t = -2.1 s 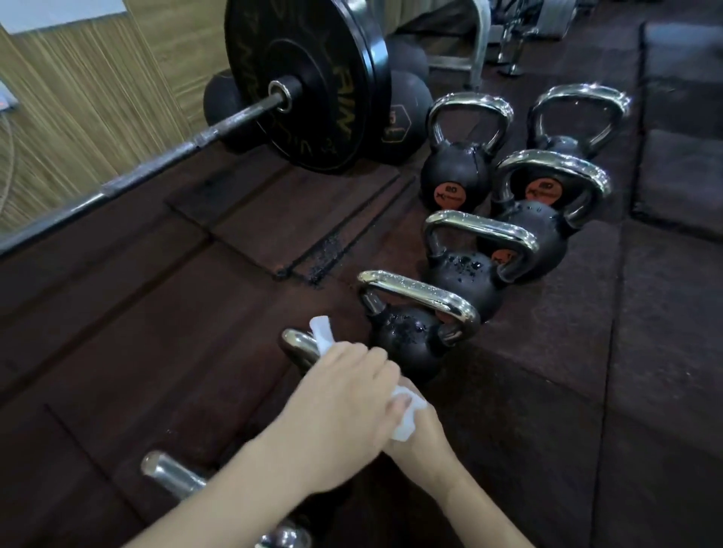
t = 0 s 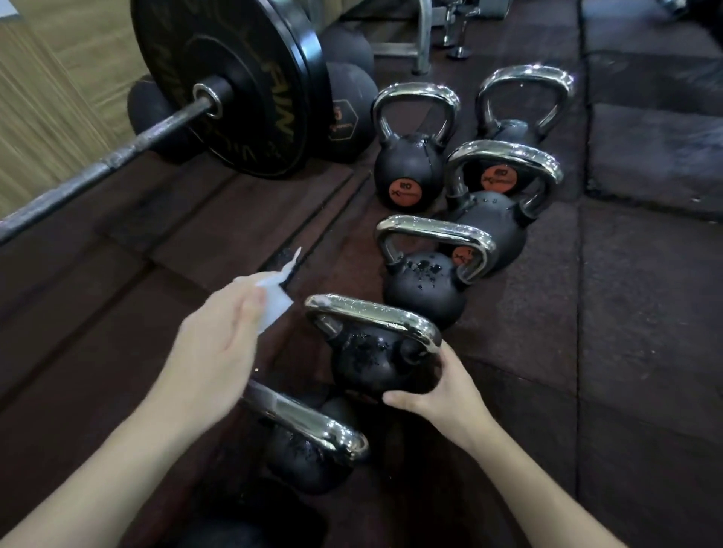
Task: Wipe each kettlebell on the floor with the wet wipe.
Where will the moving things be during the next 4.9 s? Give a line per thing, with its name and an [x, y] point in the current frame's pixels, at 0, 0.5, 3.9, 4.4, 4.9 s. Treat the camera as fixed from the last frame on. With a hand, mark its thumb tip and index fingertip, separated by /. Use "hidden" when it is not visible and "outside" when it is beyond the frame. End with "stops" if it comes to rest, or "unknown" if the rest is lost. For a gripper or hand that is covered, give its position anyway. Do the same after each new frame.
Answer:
white wet wipe: [275, 296] [434, 350] [435, 210] [437, 240] [462, 243]
left hand: [256, 287]/[282, 284] [436, 309]/[415, 325] [448, 177]/[452, 181] [428, 215]/[418, 233] [446, 222]/[438, 234]
right hand: [381, 405]/[409, 337] [379, 391]/[397, 362] [433, 300]/[468, 247] [432, 304]/[446, 270] [436, 298]/[453, 267]

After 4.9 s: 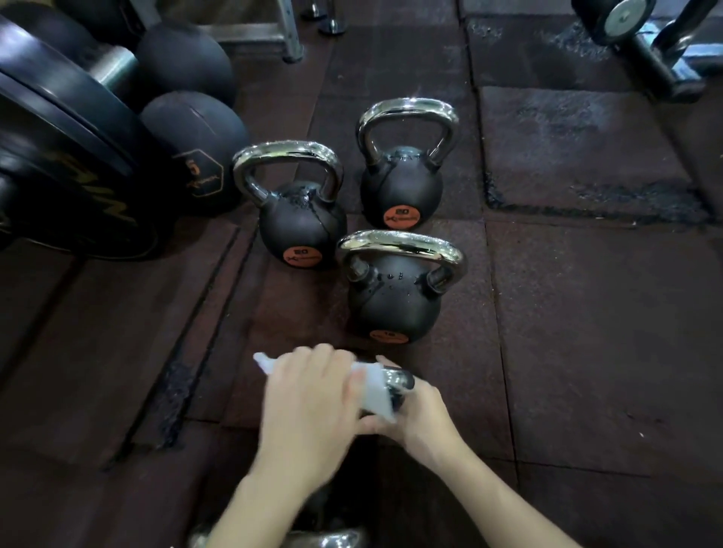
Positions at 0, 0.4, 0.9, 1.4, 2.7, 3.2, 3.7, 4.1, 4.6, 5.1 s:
white wet wipe: [372, 388] [390, 385] [346, 384] [318, 379] [393, 396] [387, 319] [383, 249] [460, 256] [372, 253] [469, 272]
left hand: [348, 368]/[343, 375] [366, 362]/[357, 376] [314, 369]/[313, 366] [286, 354]/[304, 377] [373, 366]/[366, 377] unknown
right hand: [359, 429]/[371, 370] [355, 419]/[374, 362] [357, 437]/[376, 357] [357, 435]/[376, 358] [359, 433]/[373, 363] [404, 403]/[415, 340] [408, 325]/[418, 267] [409, 324]/[420, 272] [409, 327]/[423, 258] [411, 321]/[418, 273]

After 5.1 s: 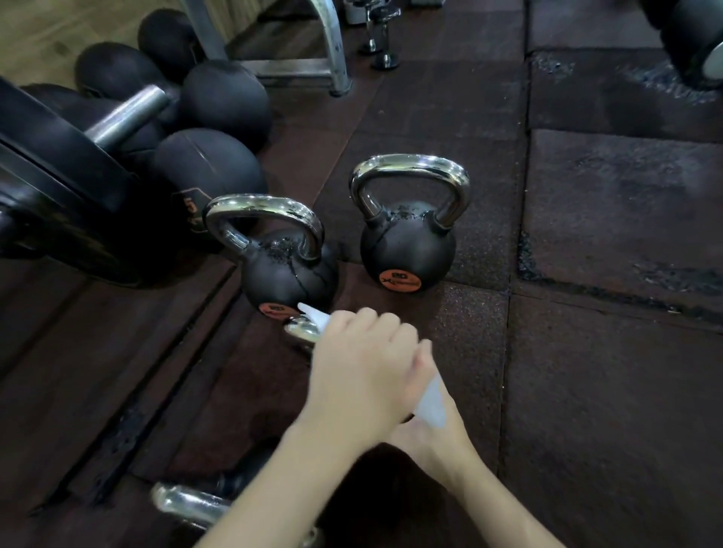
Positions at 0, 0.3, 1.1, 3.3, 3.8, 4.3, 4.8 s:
white wet wipe: [429, 398] [330, 336] [338, 338] hidden [259, 214] [316, 223] [240, 223]
left hand: [412, 333]/[395, 360] [309, 317]/[298, 340] [305, 316]/[306, 335] unknown
right hand: [375, 421]/[394, 362] [359, 440]/[402, 346] [359, 441]/[402, 348] [372, 316]/[374, 267] [283, 275]/[315, 217] [297, 260]/[312, 245] [295, 283]/[313, 231]

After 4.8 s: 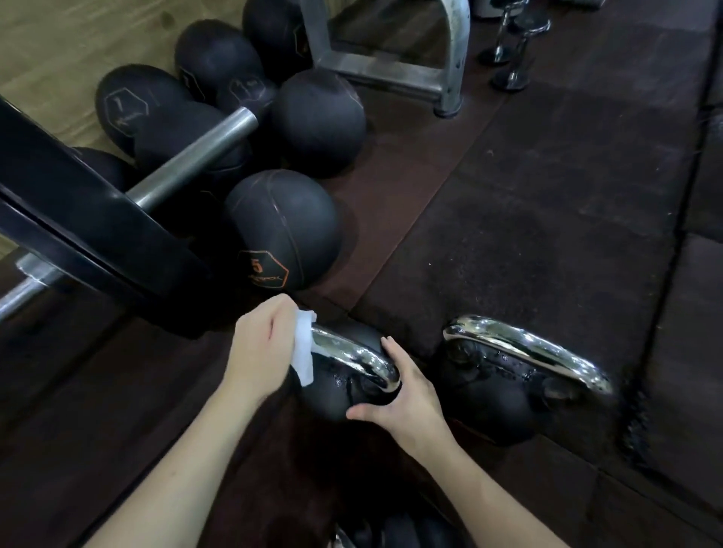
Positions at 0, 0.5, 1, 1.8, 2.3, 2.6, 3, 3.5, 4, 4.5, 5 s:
white wet wipe: [303, 343] [373, 387] [387, 396] [324, 329] [308, 338] [317, 326] [300, 325] [406, 345] [537, 369] [582, 389] [507, 353]
left hand: [285, 314]/[287, 335] [363, 339]/[349, 354] [368, 346]/[360, 363] [393, 357]/[382, 373] [290, 314]/[295, 335] [390, 350]/[375, 368] [287, 310]/[303, 331] unknown
right hand: [348, 420]/[382, 339] [349, 410]/[378, 345] [358, 399]/[379, 351] [374, 385]/[383, 356] [345, 421]/[383, 340] [371, 379]/[382, 355] [348, 420]/[384, 338] [441, 477]/[447, 434] [528, 446]/[564, 366] [526, 430]/[562, 357] [522, 431]/[557, 357]

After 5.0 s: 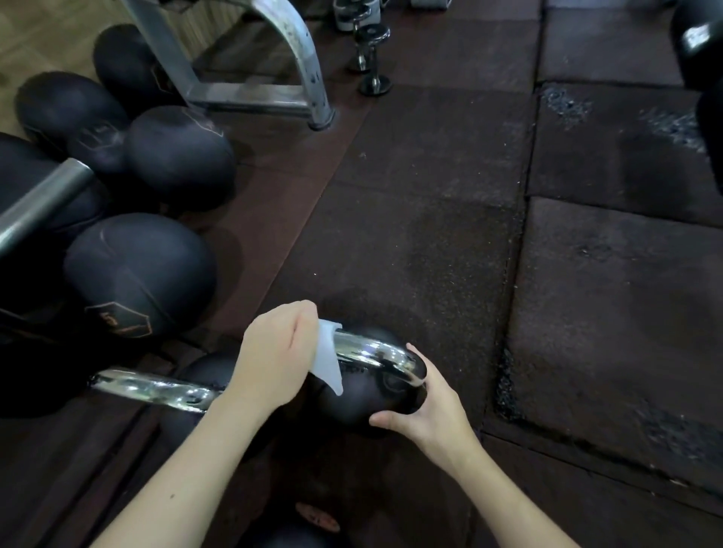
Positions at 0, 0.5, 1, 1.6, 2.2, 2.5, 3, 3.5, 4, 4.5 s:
white wet wipe: [325, 354] [395, 372] [412, 367] [402, 373] [361, 361] [320, 320] [402, 372] [358, 364] [355, 352] [311, 342]
left hand: [305, 313]/[296, 338] [383, 329]/[365, 354] [390, 339]/[380, 362] [376, 341]/[372, 360] [332, 325]/[337, 343] [398, 332]/[389, 363] [364, 328]/[372, 353] [327, 323]/[340, 343] [340, 333]/[339, 343] [269, 374]/[299, 321]
right hand: [366, 422]/[407, 341] [365, 421]/[401, 347] [367, 416]/[396, 352] [369, 422]/[395, 367] [371, 428]/[400, 359] [373, 409]/[391, 377] [377, 420]/[399, 371] [368, 437]/[401, 345] [370, 426]/[400, 354] [364, 433]/[396, 370]

